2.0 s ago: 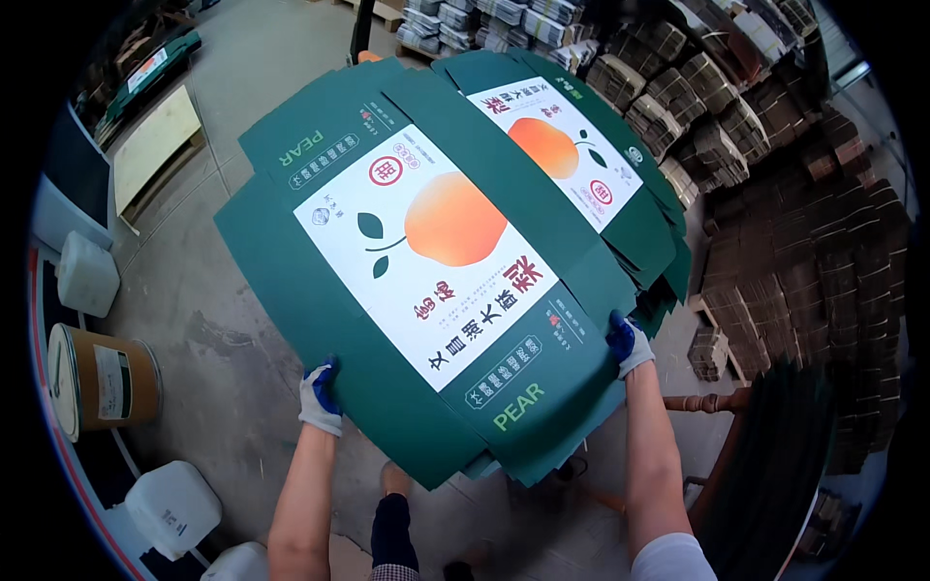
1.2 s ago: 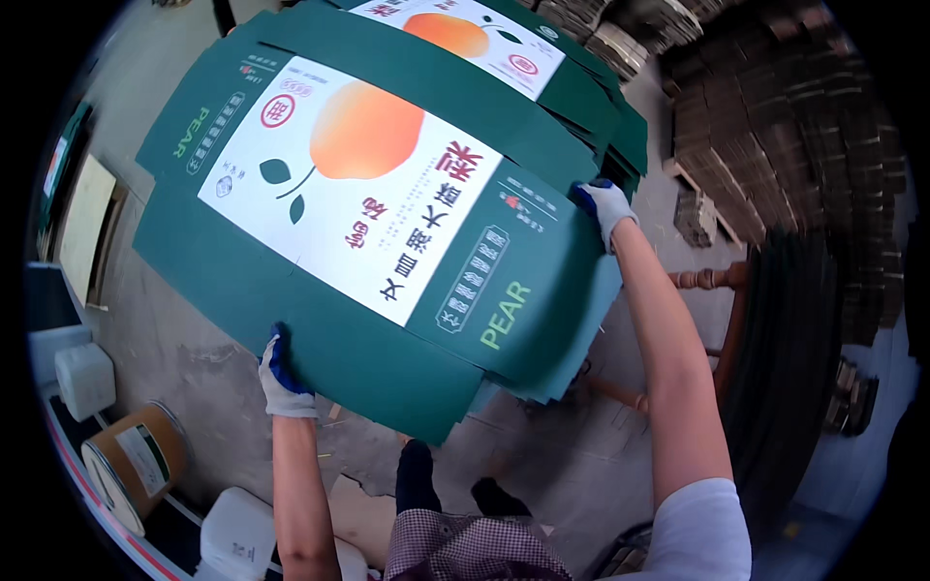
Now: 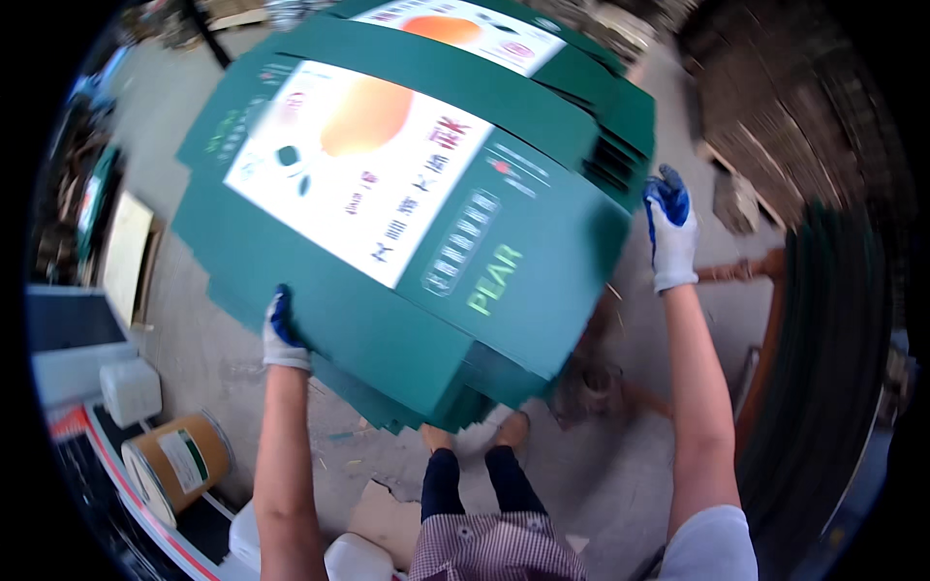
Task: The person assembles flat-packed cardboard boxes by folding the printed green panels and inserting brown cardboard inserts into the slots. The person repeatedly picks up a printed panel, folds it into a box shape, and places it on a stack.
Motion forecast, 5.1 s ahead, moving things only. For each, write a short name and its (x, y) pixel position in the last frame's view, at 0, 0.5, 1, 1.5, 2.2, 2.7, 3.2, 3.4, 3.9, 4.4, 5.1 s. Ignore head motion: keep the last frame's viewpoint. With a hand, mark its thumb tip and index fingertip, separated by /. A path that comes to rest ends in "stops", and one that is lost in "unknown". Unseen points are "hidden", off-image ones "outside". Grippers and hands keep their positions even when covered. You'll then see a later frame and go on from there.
square metal weight with thick ring: (593, 389) (593, 389) (599, 373) (622, 447) (357, 151) (332, 83) (339, 58) stops
square metal weight with red handle: (589, 327) (589, 327) (589, 327) (589, 327) (589, 327) (589, 327) (589, 327) (589, 327) (589, 300) (604, 399) (541, 249)
left hand: (271, 294)/(280, 281) (269, 275)/(279, 266) (297, 289)/(310, 281) (285, 311)/(290, 297) (274, 321)/(271, 312) (279, 316)/(280, 306) (277, 294)/(286, 284) (292, 289)/(302, 281) (325, 297)/(338, 291) (299, 318)/(300, 311) (287, 328)/(273, 318)
right hand: (646, 192)/(659, 168) (609, 378)/(606, 379) (627, 359)/(615, 354) (659, 427)/(645, 425) (319, 27)/(340, 47) (289, 28)/(313, 16) (686, 164)/(674, 157) (639, 325)/(638, 329) (586, 308)/(590, 307) (608, 407)/(617, 404) (592, 302)/(608, 271)

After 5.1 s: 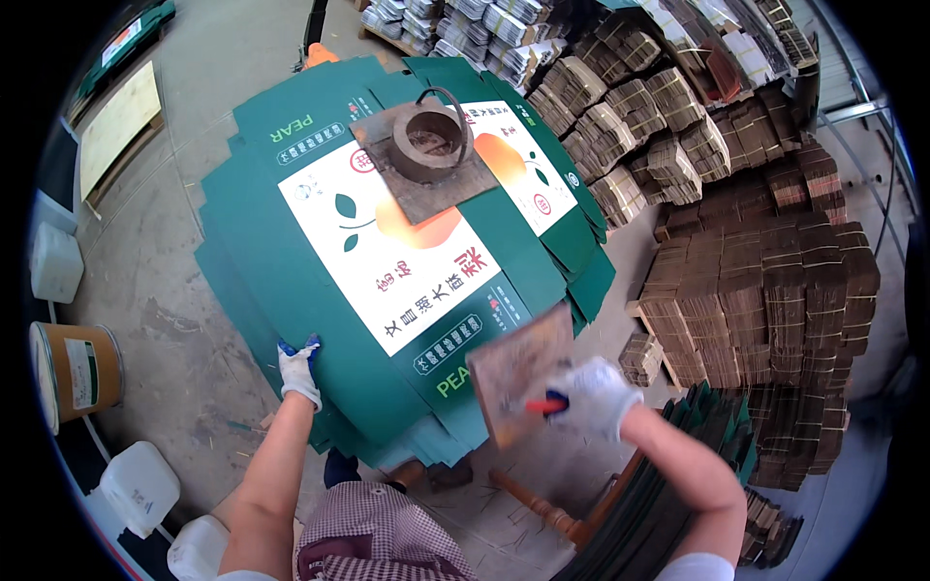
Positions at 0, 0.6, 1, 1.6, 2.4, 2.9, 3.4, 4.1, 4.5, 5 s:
square metal weight with red handle: (523, 378) (474, 246) (478, 229) stops
left hand: (309, 343)/(295, 327) (307, 332)/(289, 321) (303, 350)/(293, 337) (381, 529)/(377, 527) outside unknown
right hand: (551, 417)/(558, 404) (475, 261)/(482, 251) (450, 498)/(451, 488) outside outside outside outside outside outside outside

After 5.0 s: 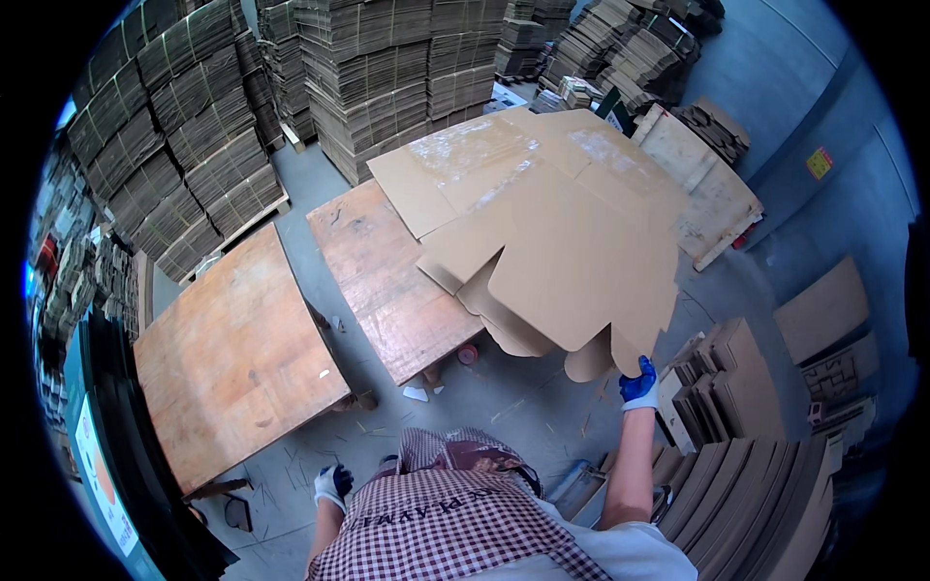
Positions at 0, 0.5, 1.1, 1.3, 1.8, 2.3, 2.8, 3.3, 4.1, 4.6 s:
green pear-print panel with rounded flaps and brown back: (559, 259) (406, 268) (300, 340) (304, 341) (305, 347) (316, 373) (341, 376) (339, 353) (337, 310) (388, 279)
green panel with PEAR lettering and square flaps: (102, 476) (102, 476) (102, 476) (102, 476) (102, 476) (102, 476) (102, 476) (128, 492) (112, 486) (149, 432)
brown die-cut cardboard sheet with rounded flaps: hidden (606, 244) (606, 244) (563, 259) (566, 245) (503, 197) stops
left hand: (334, 464)/(339, 465) (278, 390)/(303, 355) (282, 443)/(290, 431) (290, 444)/(295, 432) (293, 450)/(298, 437) (301, 478)/(300, 461) (346, 546)/(354, 539) outside/(156, 579) unknown
right hand: (639, 357)/(638, 350) (547, 375)/(549, 345) (575, 337)/(596, 334) (613, 344)/(621, 346) (601, 334)/(607, 331) (535, 378)/(530, 370) (429, 388)/(419, 385) unknown

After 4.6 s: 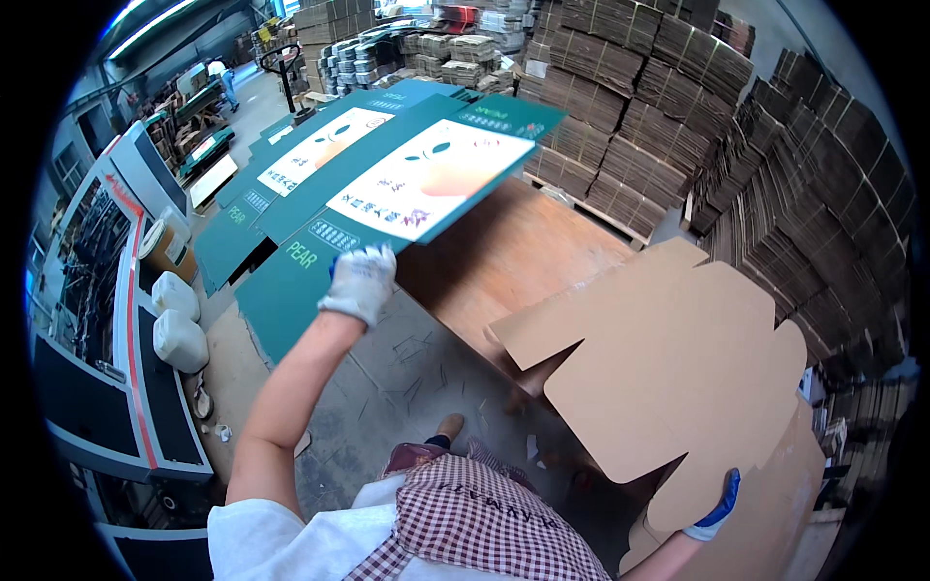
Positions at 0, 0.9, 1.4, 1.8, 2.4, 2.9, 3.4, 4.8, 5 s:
green pear-print panel with rounded flaps and brown back: (668, 370) hidden hidden hidden hidden hidden hidden (697, 400) (653, 392)
green panel with PEAR lettering and square flaps: (429, 177) (304, 68) (315, 189) (315, 188) (319, 163) (325, 151) (304, 105) (485, 246) (477, 255)
left hand: (377, 261)/(376, 260) (179, 88)/(174, 88) (231, 261)/(235, 250) (307, 247)/(291, 208) (330, 195)/(309, 186) (327, 186)/(311, 173) (282, 107)/(279, 106) (513, 300)/(504, 295) (495, 341)/(491, 334)

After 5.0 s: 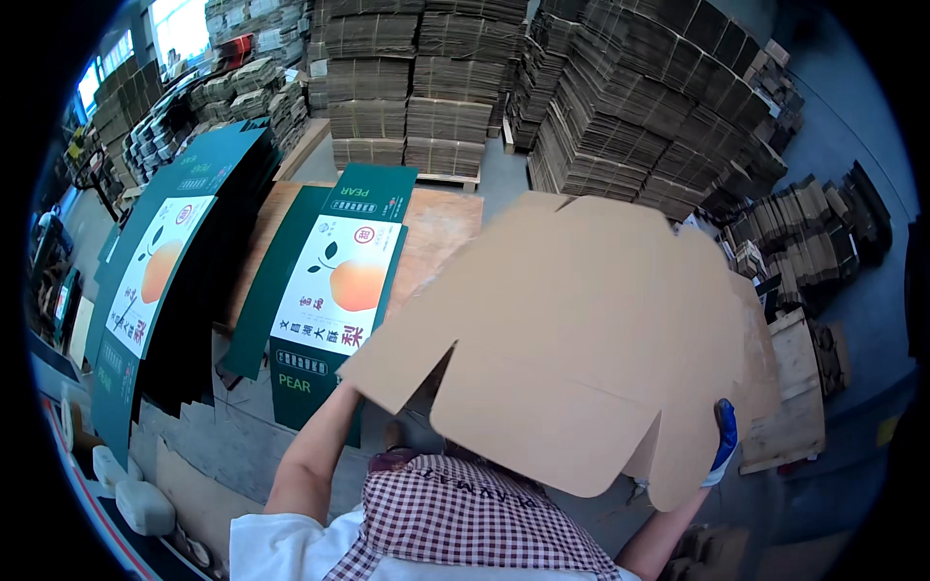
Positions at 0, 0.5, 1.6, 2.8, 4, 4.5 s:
green pear-print panel with rounded flaps and brown back: (559, 334) (449, 363) (643, 295) (448, 328) (431, 261) (457, 271)
left hand: (390, 361)/(383, 356) (329, 328)/(329, 317) (398, 411)/(394, 378) (434, 433)/(447, 416) (375, 281)/(378, 256) (378, 247)/(378, 230)
right hand: (724, 408)/(711, 389) (729, 365)/(725, 352) (740, 395)/(747, 335) (552, 368)/(547, 349) (399, 348)/(406, 340) (410, 352)/(418, 345)

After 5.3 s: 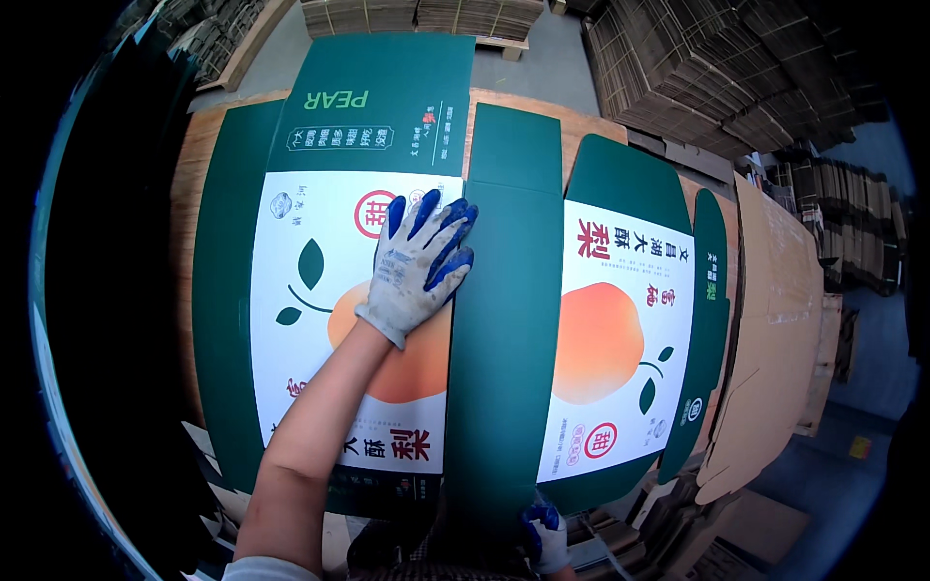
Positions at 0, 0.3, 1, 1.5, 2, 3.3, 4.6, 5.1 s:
green pear-print panel with rounded flaps and brown back: (581, 327) (580, 326) (583, 327) (580, 341) (573, 350) (571, 343) stops
left hand: (466, 264)/(466, 214) (469, 263)/(467, 217) (470, 266)/(468, 221) (456, 275)/(455, 233) (494, 290)/(495, 244) (461, 281)/(458, 240) (440, 472)/(442, 436) (436, 460)/(438, 434)
right hand: (526, 515)/(529, 495) (524, 512)/(527, 493) (526, 509)/(529, 490) (518, 517)/(522, 499) (512, 512)/(521, 489) (525, 512)/(531, 496) (438, 434)/(463, 388) (407, 182)/(430, 130)

